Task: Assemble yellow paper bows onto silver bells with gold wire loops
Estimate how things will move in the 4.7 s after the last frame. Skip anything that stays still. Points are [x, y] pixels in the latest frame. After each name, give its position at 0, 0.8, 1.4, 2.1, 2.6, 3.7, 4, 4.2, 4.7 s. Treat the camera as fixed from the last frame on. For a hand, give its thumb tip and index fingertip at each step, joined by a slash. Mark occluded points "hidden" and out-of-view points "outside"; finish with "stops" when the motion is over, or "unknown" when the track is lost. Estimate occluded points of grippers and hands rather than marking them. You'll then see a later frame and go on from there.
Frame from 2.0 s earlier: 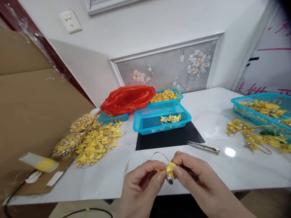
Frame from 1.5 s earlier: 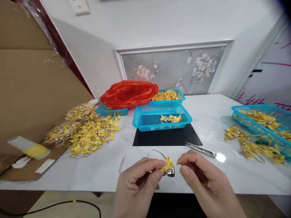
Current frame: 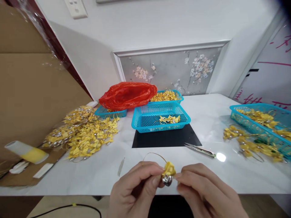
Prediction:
yellow bow with silver bell and gold loop: [168, 172] [145, 163] [146, 163] [155, 165] [157, 167] [160, 170] [161, 170] [163, 170] [162, 176]
left hand: [161, 175]/[164, 173] [151, 171]/[143, 161] [149, 175]/[143, 158] [152, 176]/[145, 161] [154, 175]/[151, 166] [154, 173]/[156, 169] [157, 170]/[159, 167] [160, 176]/[159, 167] [171, 181]/[163, 171]
right hand: [180, 180]/[175, 180] [178, 168]/[161, 175] [168, 168]/[156, 172] [174, 163]/[164, 174] [174, 162]/[164, 171] [176, 171]/[165, 174] [176, 170]/[164, 173] [176, 171]/[166, 175] [176, 171]/[167, 177]

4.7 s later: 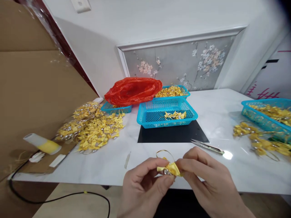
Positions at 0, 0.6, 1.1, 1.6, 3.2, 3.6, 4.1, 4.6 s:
yellow bow with silver bell and gold loop: [169, 169] [167, 167] [162, 159] [162, 165] [168, 164] [166, 168] [165, 166] [161, 163]
left hand: [178, 175]/[169, 165] [171, 173]/[169, 163] [163, 165]/[164, 157] [165, 167]/[163, 157] [161, 168]/[167, 165] [159, 168]/[161, 168] [158, 165]/[155, 162] [155, 163]/[153, 161]
right hand: [183, 165]/[173, 170] [186, 171]/[178, 172] [160, 194]/[155, 209] unknown

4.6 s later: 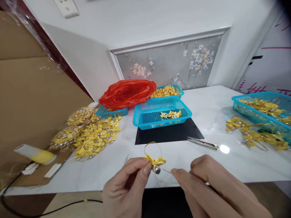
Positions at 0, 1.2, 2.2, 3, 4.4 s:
yellow bow with silver bell and gold loop: [156, 164] [165, 170] [170, 180] [169, 184] [169, 174]
left hand: [150, 164]/[148, 162] [155, 175]/[162, 175] [167, 172]/[162, 171] [166, 177]/[161, 176] [162, 170]/[160, 167]
right hand: [186, 171]/[178, 175] [179, 174]/[170, 174] [169, 172]/[170, 174] [169, 163]/[174, 170] [178, 148]/[182, 146]

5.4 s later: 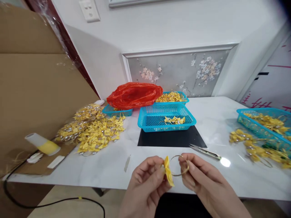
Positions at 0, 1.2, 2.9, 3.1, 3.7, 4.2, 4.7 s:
left hand: [167, 168]/[163, 163] [165, 172]/[162, 167] [169, 180]/[171, 186] [169, 181]/[170, 187] [164, 174]/[167, 180] stops
right hand: [187, 162]/[179, 160] [166, 161]/[176, 172] unknown

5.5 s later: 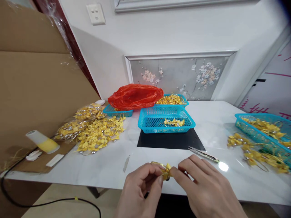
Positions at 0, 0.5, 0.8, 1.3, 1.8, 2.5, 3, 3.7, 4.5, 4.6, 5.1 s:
left hand: [165, 175]/[167, 180] [164, 175]/[169, 180] [164, 174]/[172, 177] [161, 176]/[178, 175] [163, 174]/[176, 176] [167, 171]/[171, 178] [166, 174]/[166, 179] [161, 165]/[159, 172] [170, 165]/[159, 168] [169, 165]/[159, 169] [166, 164]/[157, 167]
right hand: [185, 175]/[171, 173] [183, 174]/[171, 175] [174, 178]/[166, 174] [175, 179]/[164, 172] [175, 175]/[166, 176] [178, 165]/[178, 166] [185, 158]/[183, 152] [181, 169]/[165, 169] [176, 166]/[173, 170] [175, 167]/[173, 177] [184, 165]/[184, 174]

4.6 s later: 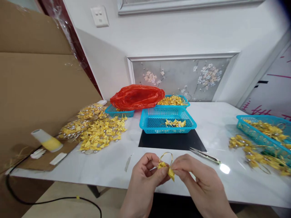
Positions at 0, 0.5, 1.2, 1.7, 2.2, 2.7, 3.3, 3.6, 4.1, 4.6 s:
yellow bow with silver bell and gold loop: [167, 168] [167, 168] [166, 170] [174, 175] [165, 169] [170, 167] [169, 169] [170, 169] [171, 172] [172, 172]
metal thread snips: [206, 156] [206, 156] [206, 156] [203, 154] [202, 153] [178, 173] [179, 169] stops
left hand: [171, 165]/[161, 168] [168, 163]/[159, 166] [167, 168]/[166, 169] [173, 172]/[175, 180] [168, 160]/[167, 169] [171, 162]/[170, 168] [171, 162]/[171, 168] [171, 162]/[172, 167] [173, 163]/[174, 168] [173, 163]/[174, 169]
right hand: [177, 167]/[174, 176] [185, 165]/[185, 174] [198, 153]/[196, 159] [187, 146]/[181, 146] [205, 155]/[202, 158] [183, 176]/[176, 176] [182, 169]/[178, 166] [182, 170]/[178, 170] [182, 171]/[177, 170] [184, 172]/[181, 173]

